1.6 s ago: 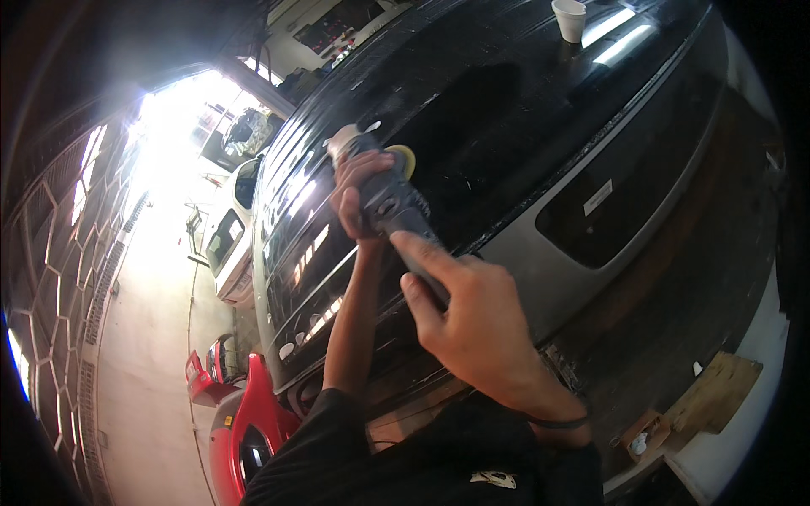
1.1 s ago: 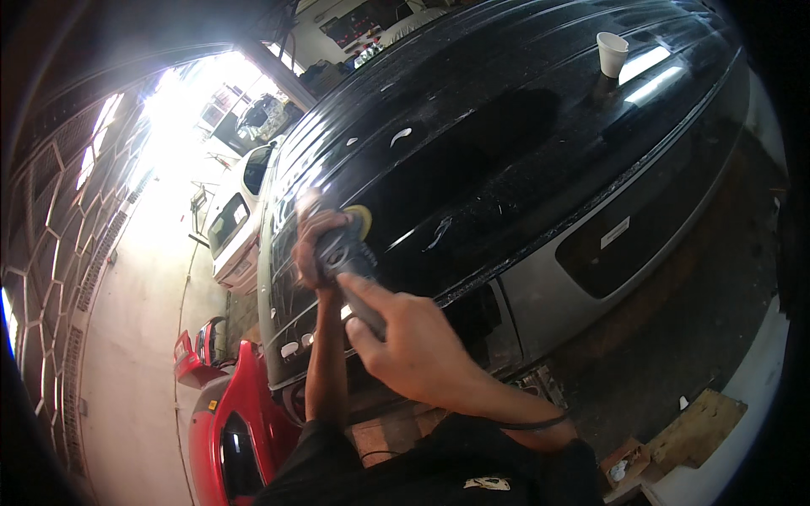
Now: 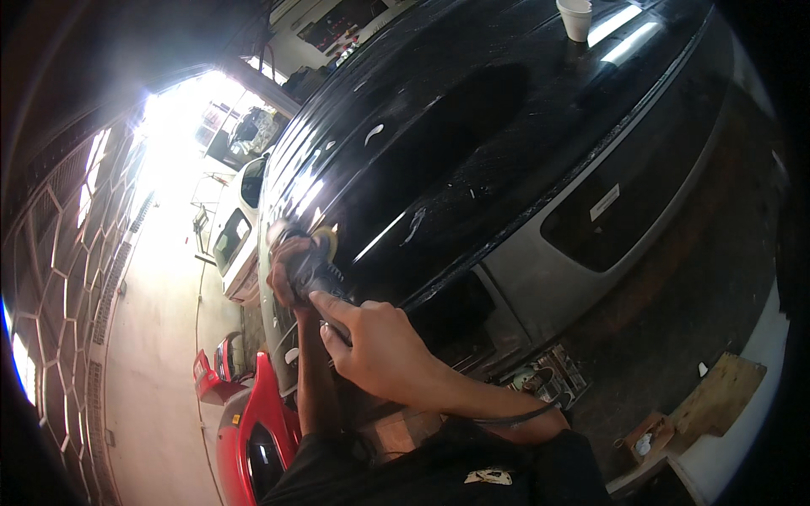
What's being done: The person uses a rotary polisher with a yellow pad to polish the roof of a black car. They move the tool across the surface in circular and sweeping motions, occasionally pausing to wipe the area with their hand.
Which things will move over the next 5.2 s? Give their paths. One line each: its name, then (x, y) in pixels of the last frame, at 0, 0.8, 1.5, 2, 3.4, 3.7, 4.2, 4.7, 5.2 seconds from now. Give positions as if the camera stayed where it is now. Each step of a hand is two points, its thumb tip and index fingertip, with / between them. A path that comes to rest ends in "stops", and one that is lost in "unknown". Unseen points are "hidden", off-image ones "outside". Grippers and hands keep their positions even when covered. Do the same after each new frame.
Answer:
rotary polisher with yellow pad: (313, 275) (480, 173) (343, 294) (427, 216) (470, 105) (429, 118) (311, 249) (444, 123) (381, 215)
right hand: (324, 331)/(322, 292) (505, 283)/(529, 216) (410, 369)/(392, 310) (490, 326)/(492, 256) (521, 188)/(529, 136) (500, 201)/(512, 153) (381, 294)/(370, 246) (508, 213)/(511, 149) (453, 323)/(457, 261)

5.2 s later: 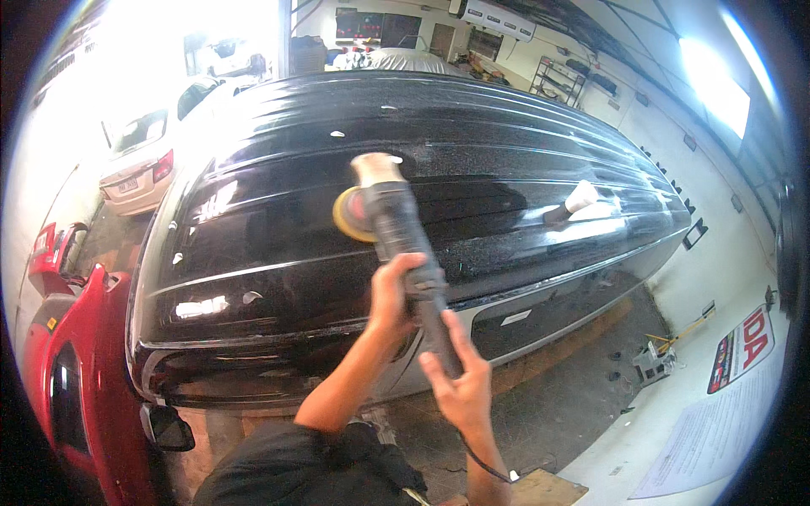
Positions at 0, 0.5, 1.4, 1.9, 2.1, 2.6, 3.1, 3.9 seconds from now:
rotary polisher with yellow pad: (400, 240) (399, 264) (417, 313) (228, 353) (178, 367) (301, 327) (535, 283) (474, 283)
left hand: (417, 256)/(426, 258) (414, 278)/(427, 275) (448, 367)/(442, 344) (252, 388)/(268, 362) (182, 384)/(197, 355) (311, 358)/(336, 332) (546, 309)/(548, 308) (496, 304)/(491, 301)
right hand: (427, 355)/(449, 311) (431, 381)/(454, 336) (447, 431)/(447, 422) (301, 444)/(318, 436) (238, 433)/(264, 422) (352, 438)/(372, 384) (537, 375)/(551, 357) (493, 401)/(507, 378)

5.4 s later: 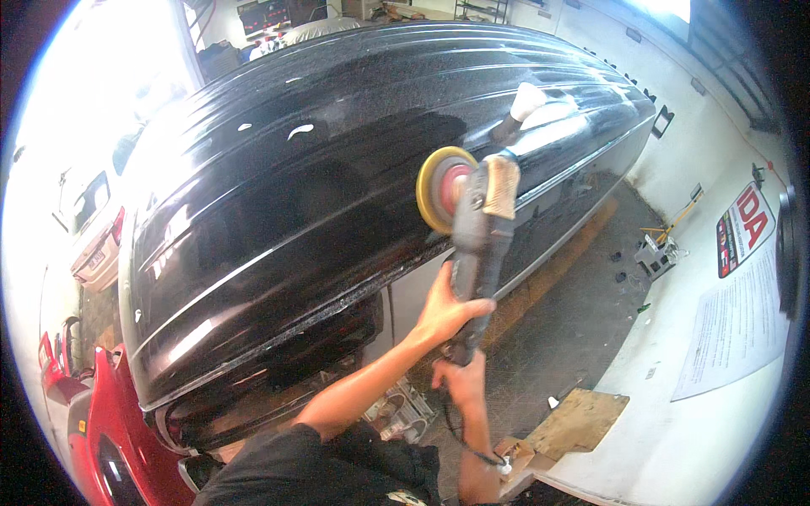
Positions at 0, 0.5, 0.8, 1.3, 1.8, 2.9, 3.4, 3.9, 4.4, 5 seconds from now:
rotary polisher with yellow pad: (478, 240) (310, 314) (365, 292) (296, 310) (349, 293) (506, 219) (356, 305) (446, 245) (424, 260) (448, 255)
left hand: (494, 305)/(466, 266) (363, 389)/(355, 351) (390, 365)/(375, 325) (347, 386)/(339, 344) (371, 368)/(362, 326) (505, 272)/(484, 243) (384, 368)/(369, 327) (448, 313)/(433, 276) (429, 338)/(412, 291) (454, 325)/(442, 287)
right hand: (437, 365)/(443, 355) (324, 417)/(334, 387) (333, 394)/(338, 375) (290, 401)/(299, 373) (298, 388)/(306, 371) (478, 300)/(446, 295) (350, 385)/(342, 380) (403, 339)/(394, 330) (389, 364)/(377, 350) (409, 353)/(405, 352)

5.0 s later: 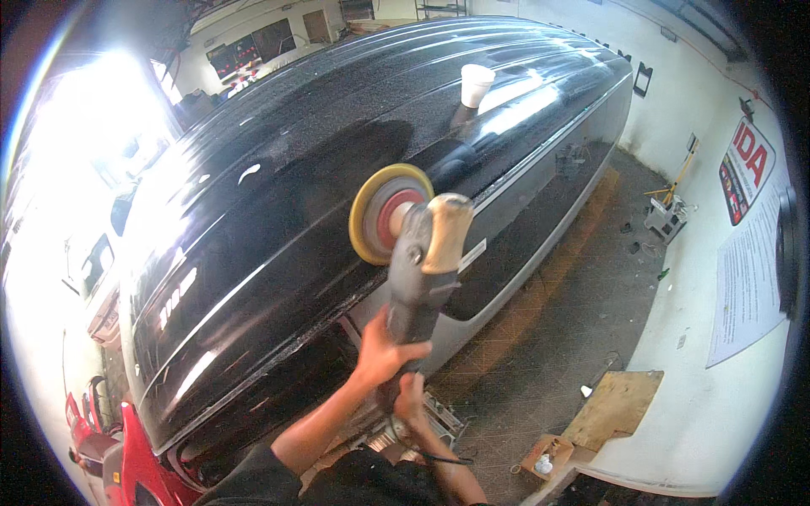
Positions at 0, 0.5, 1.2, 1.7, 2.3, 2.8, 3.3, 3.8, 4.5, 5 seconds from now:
rotary polisher with yellow pad: (418, 268) (477, 204) (414, 279) (395, 297) (425, 275) (463, 262) (450, 285) (405, 314) (381, 310) (440, 292)
left hand: (428, 346)/(411, 306) (498, 271)/(476, 238) (449, 346)/(422, 311) (435, 364)/(413, 320) (468, 331)/(454, 290) (503, 314)/(489, 272) (491, 311)/(471, 259) (409, 338)/(413, 274) (444, 343)/(425, 313) (482, 337)/(489, 304)
right hand: (399, 377)/(398, 375) (493, 303)/(470, 315) (459, 363)/(458, 355) (447, 369)/(457, 348) (469, 326)/(480, 309) (507, 298)/(514, 263) (498, 289)/(504, 248) (480, 296)/(483, 259) (442, 338)/(453, 291) (486, 324)/(492, 276)

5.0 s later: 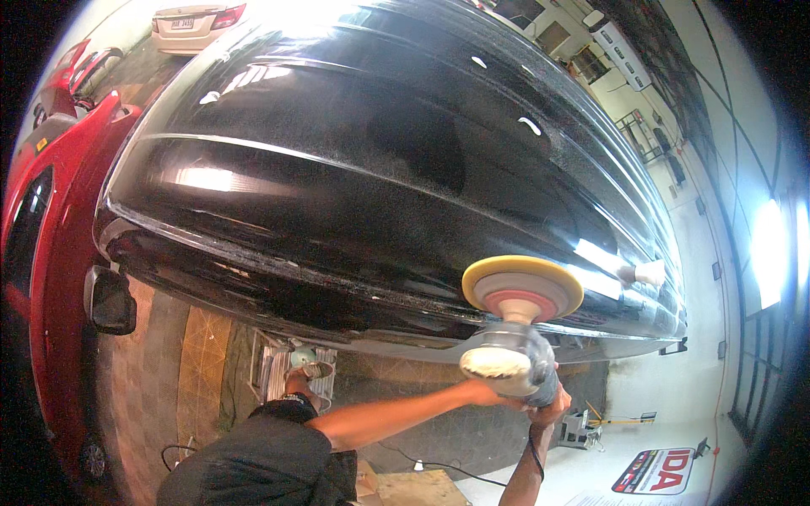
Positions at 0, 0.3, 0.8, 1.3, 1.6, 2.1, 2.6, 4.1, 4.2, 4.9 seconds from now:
rotary polisher with yellow pad: (515, 350) (486, 346) (454, 310) (390, 262) (377, 257) (513, 315) (418, 304) (336, 294) (319, 292) (300, 287)
left hand: (518, 407)/(532, 390) (501, 401)/(515, 381) (495, 386)/(497, 346) (443, 374)/(445, 312) (420, 372)/(427, 312) (500, 414)/(500, 357) (432, 401)/(435, 356) (377, 396)/(397, 344) (364, 391)/(384, 336) (330, 371)/(360, 332)
right hand: (521, 400)/(546, 375) (511, 384)/(533, 364) (498, 382)/(515, 352) (450, 384)/(477, 352) (426, 381)/(449, 355) (483, 428)/(480, 420) (404, 413)/(411, 391) (372, 415)/(391, 397) (366, 413)/(386, 394) (338, 418)/(364, 415)

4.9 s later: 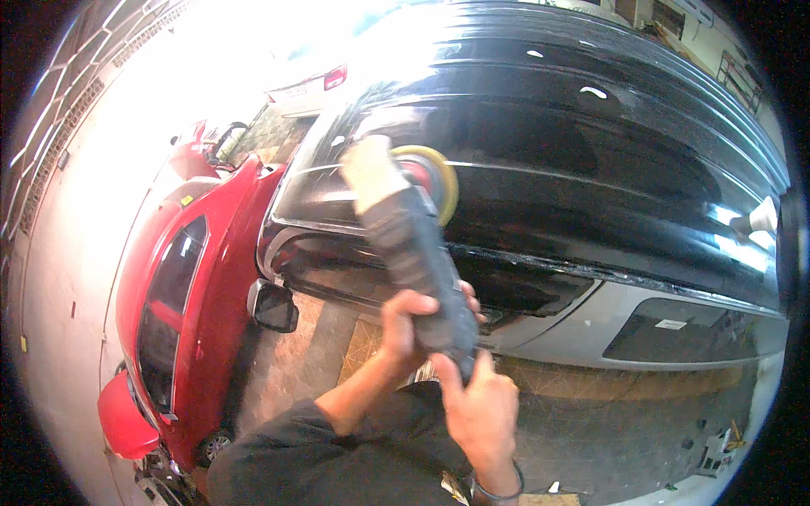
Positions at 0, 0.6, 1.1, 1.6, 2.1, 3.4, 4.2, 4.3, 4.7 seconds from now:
rotary polisher with yellow pad: (411, 247) (536, 263) (358, 236) (420, 250) (550, 267) (596, 271) (471, 265) (436, 255) (397, 253)
left hand: (427, 303)/(462, 284) (549, 342)/(545, 315) (350, 258)/(385, 250) (439, 296)/(461, 286) (566, 345)/(559, 316) (602, 333)/(595, 316) (487, 346)/(435, 269) (451, 331)/(401, 261) (404, 294)/(370, 241)
right hand: (437, 357)/(471, 371) (516, 390)/(511, 394) (374, 316)/(406, 333) (453, 361)/(473, 375) (535, 396)/(523, 405) (535, 444)/(579, 409) (454, 417)/(487, 387) (432, 405)/(457, 373) (408, 396)/(430, 349)

